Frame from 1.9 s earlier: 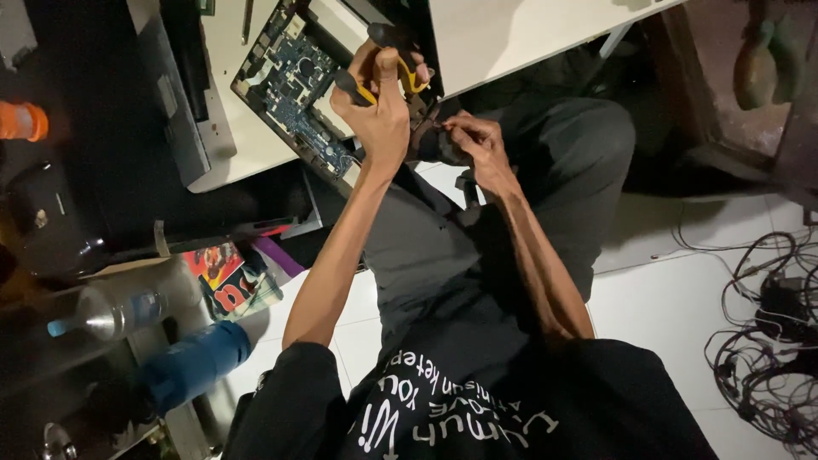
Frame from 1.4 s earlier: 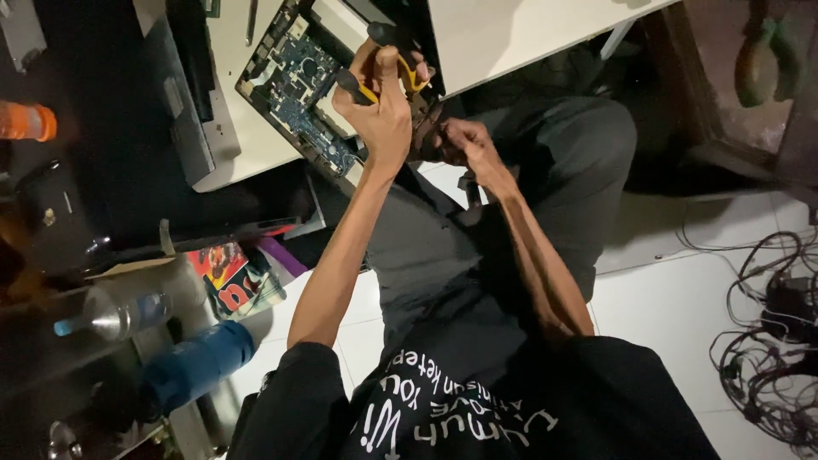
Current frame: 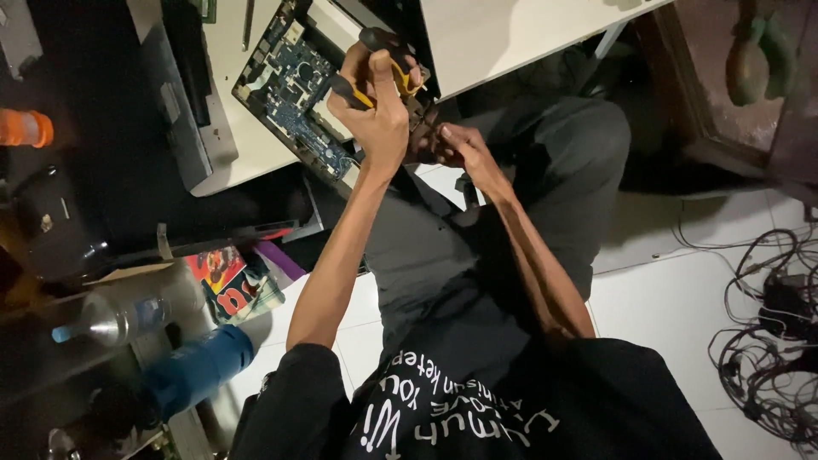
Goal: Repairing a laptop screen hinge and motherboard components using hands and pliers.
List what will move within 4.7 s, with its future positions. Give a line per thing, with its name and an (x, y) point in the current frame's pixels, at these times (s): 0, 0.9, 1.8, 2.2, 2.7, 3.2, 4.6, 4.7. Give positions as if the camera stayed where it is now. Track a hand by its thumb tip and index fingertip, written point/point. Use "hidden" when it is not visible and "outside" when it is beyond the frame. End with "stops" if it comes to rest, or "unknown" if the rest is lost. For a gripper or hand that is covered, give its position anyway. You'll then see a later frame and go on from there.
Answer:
yellow and black pliers: (403, 92) (408, 97) (396, 95) (400, 90) (392, 93) (381, 87) (388, 73) (388, 72)
small thin screwdriver: hidden hidden hidden (436, 123) (433, 123) (441, 118) (453, 108) (455, 107)
left hand: (388, 56)/(395, 43) (400, 58)/(417, 56) (388, 52)/(403, 66) (385, 51)/(404, 66) (379, 49)/(398, 60) (363, 50)/(387, 61) (360, 33)/(379, 53) (360, 36)/(380, 43)
right hand: (444, 131)/(439, 149) (442, 129)/(437, 144) (452, 132)/(450, 145) (442, 130)/(441, 138) (441, 134)/(435, 145) (444, 131)/(442, 122) (461, 113)/(459, 118) (462, 113)/(460, 118)

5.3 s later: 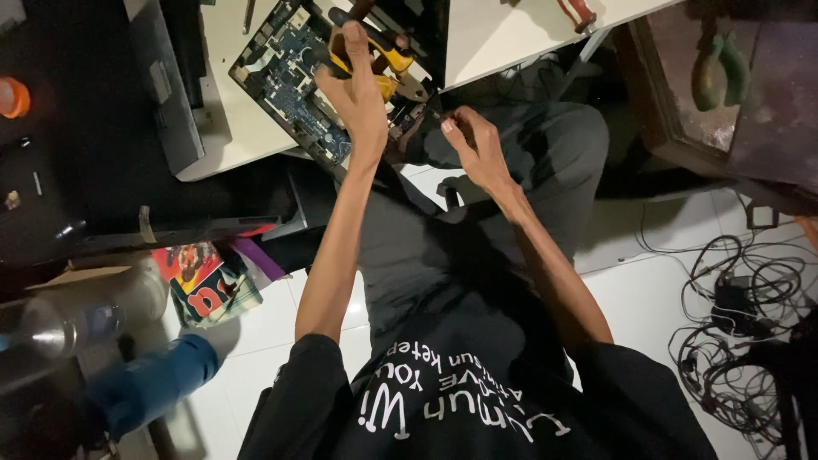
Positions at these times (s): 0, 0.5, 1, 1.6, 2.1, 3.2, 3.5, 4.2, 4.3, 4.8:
yellow and black pliers: (390, 69) (394, 69) (400, 67) (409, 72) (411, 73) (412, 70) (412, 72) (415, 74) (415, 75) (424, 76)
left hand: (358, 46)/(365, 57) (358, 47)/(373, 65) (378, 33)/(389, 47) (385, 37)/(399, 53) (390, 38)/(401, 56) (407, 31)/(414, 29) (403, 31)/(409, 15) (413, 41)/(414, 26) (414, 41)/(415, 25) (431, 51)/(428, 21)
right hand: (444, 126)/(449, 131) (414, 117)/(437, 139) (417, 116)/(431, 139) (417, 115)/(435, 140) (419, 115)/(435, 140) (418, 116)/(443, 140) (417, 117)/(446, 139) (418, 113)/(433, 138) (418, 113)/(435, 138) (420, 113)/(445, 136)

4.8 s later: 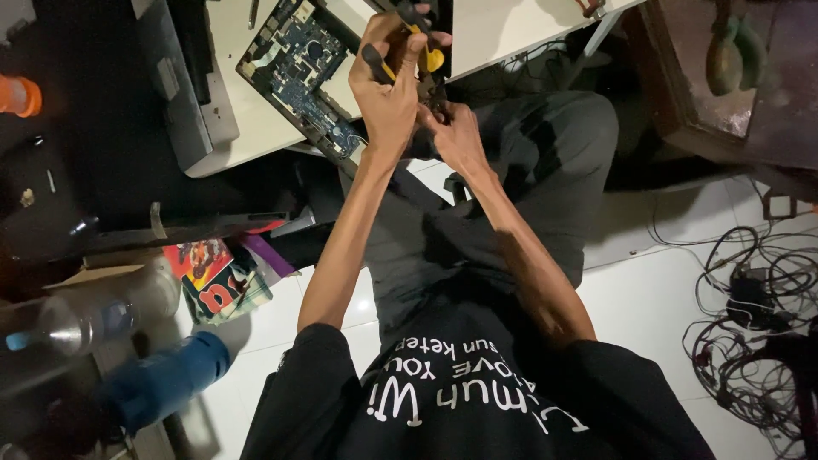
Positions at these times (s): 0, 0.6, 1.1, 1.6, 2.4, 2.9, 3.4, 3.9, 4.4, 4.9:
yellow and black pliers: (419, 68) (418, 67) (420, 67) (396, 82) (388, 79) (384, 81) (375, 77) (377, 81) (374, 80) (385, 74)
open laptop with exposed motherboard: (343, 74) (344, 76) (345, 76) (323, 78) stops
left hand: (427, 42)/(422, 12) (427, 40)/(430, 16) (439, 32)/(444, 28) (417, 42)/(419, 44) (402, 43)/(406, 56) (400, 36)/(403, 53) (388, 38)/(396, 47) (387, 39)/(393, 48) (379, 38)/(382, 61) (398, 35)/(391, 32)
right hand: (417, 108)/(443, 131) (419, 111)/(443, 132) (424, 119)/(439, 126) (438, 131)/(429, 127) (433, 125)/(427, 134) (433, 121)/(425, 122) (431, 123)/(425, 122) (436, 120)/(424, 127) stops

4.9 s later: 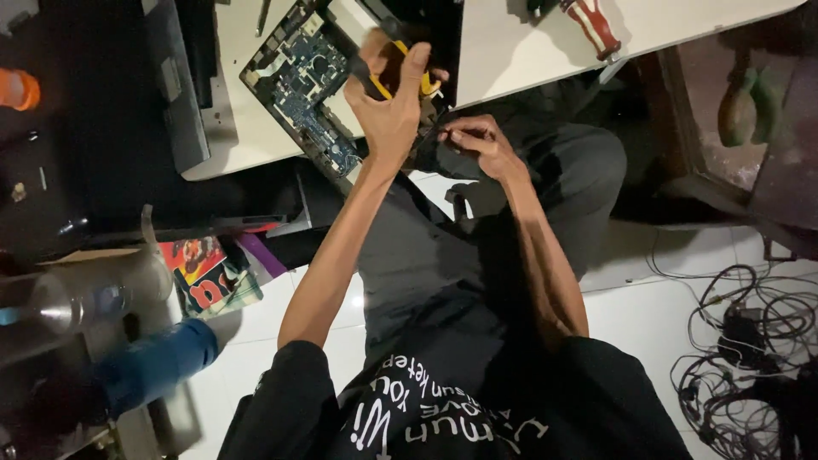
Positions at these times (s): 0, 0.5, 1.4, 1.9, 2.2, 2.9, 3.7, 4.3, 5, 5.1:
yellow and black pliers: (409, 87) (423, 84) (418, 74) (428, 78) (438, 78) (427, 80) (416, 85) stops
left hand: (427, 49)/(420, 45) (427, 49)/(422, 56) (409, 39)/(401, 22) (440, 50)/(432, 44) (467, 60)/(458, 33) (455, 50)/(456, 41) (447, 55)/(444, 55) (442, 53)/(438, 60) stops
right hand: (455, 134)/(444, 137) (435, 134)/(446, 139) (435, 118)/(453, 139) (437, 116)/(449, 139) (437, 113)/(448, 138) (441, 121)/(445, 131) (460, 128)/(456, 126) (453, 132)/(457, 144) (442, 135)/(442, 144) (448, 135)/(443, 140)

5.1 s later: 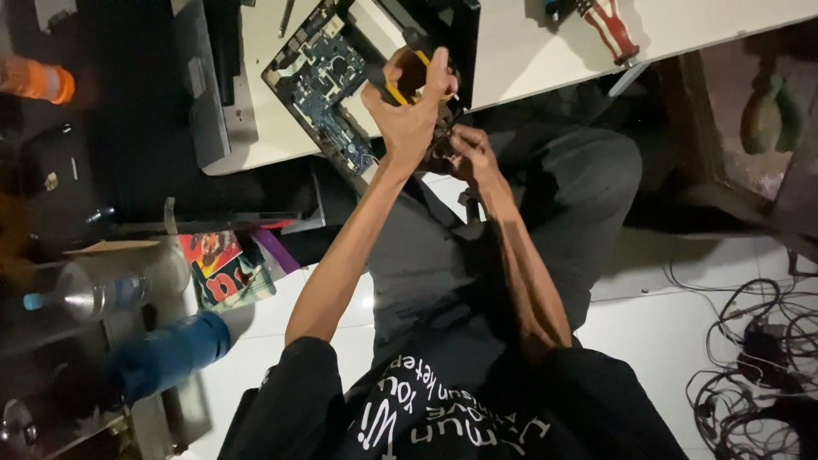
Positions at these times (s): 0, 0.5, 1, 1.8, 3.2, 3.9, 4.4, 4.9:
yellow and black pliers: (422, 93) (415, 96) (409, 86) (397, 82) (396, 77) (400, 72) (404, 75) (407, 77)
small thin screwdriver: hidden (450, 136) (453, 133) (465, 129) stops
left hand: (445, 62)/(443, 66) (431, 63)/(416, 65) (393, 51)/(391, 61) (366, 43)/(392, 39) (352, 43)/(374, 35) (359, 38)/(388, 25) (363, 32)/(387, 15) (366, 36)/(394, 27)
right hand: (455, 141)/(450, 146) (459, 146)/(454, 155) (461, 142)/(453, 137) (469, 142)/(467, 134) stops

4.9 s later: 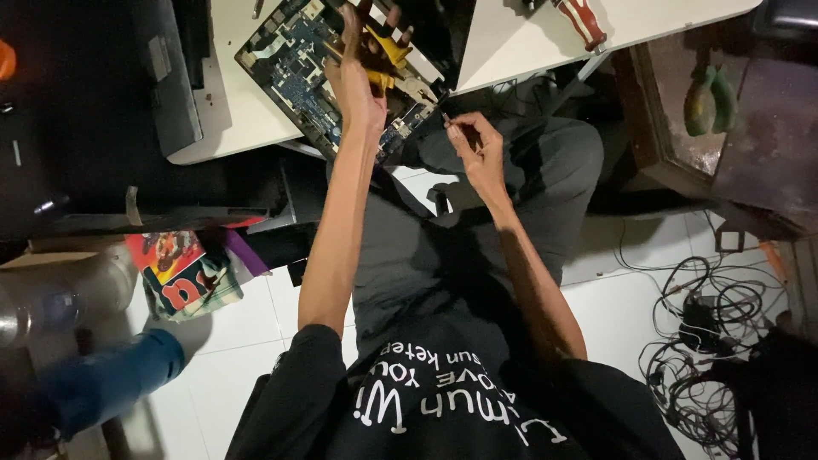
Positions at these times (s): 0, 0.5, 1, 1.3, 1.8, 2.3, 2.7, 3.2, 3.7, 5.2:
yellow and black pliers: (389, 65) (387, 65) (394, 63) (388, 64) (393, 68) (404, 69) (415, 71) (426, 71) (430, 71) (416, 63)
open laptop with exposed motherboard: (344, 70) (344, 70) (344, 70) (344, 70) (344, 70) (344, 70) (345, 71) (346, 70) (354, 71) (359, 79)
left hand: (348, 20)/(373, 15) (352, 25)/(365, 38) (364, 19)/(373, 21) (361, 23)/(351, 35) (364, 30)/(356, 29) (376, 25)/(390, 26) (400, 24)/(409, 28) (429, 35)/(424, 46) (446, 41)/(448, 32) (398, 19)/(403, 18)
right hand: (450, 130)/(449, 127) (447, 131)/(447, 128) (448, 131)/(448, 128) (448, 131)/(448, 131) (448, 132)/(449, 130) (449, 133)/(450, 132) (449, 133)/(450, 131) (452, 130)/(455, 133) (451, 130)/(453, 131) (466, 130)/(468, 134)

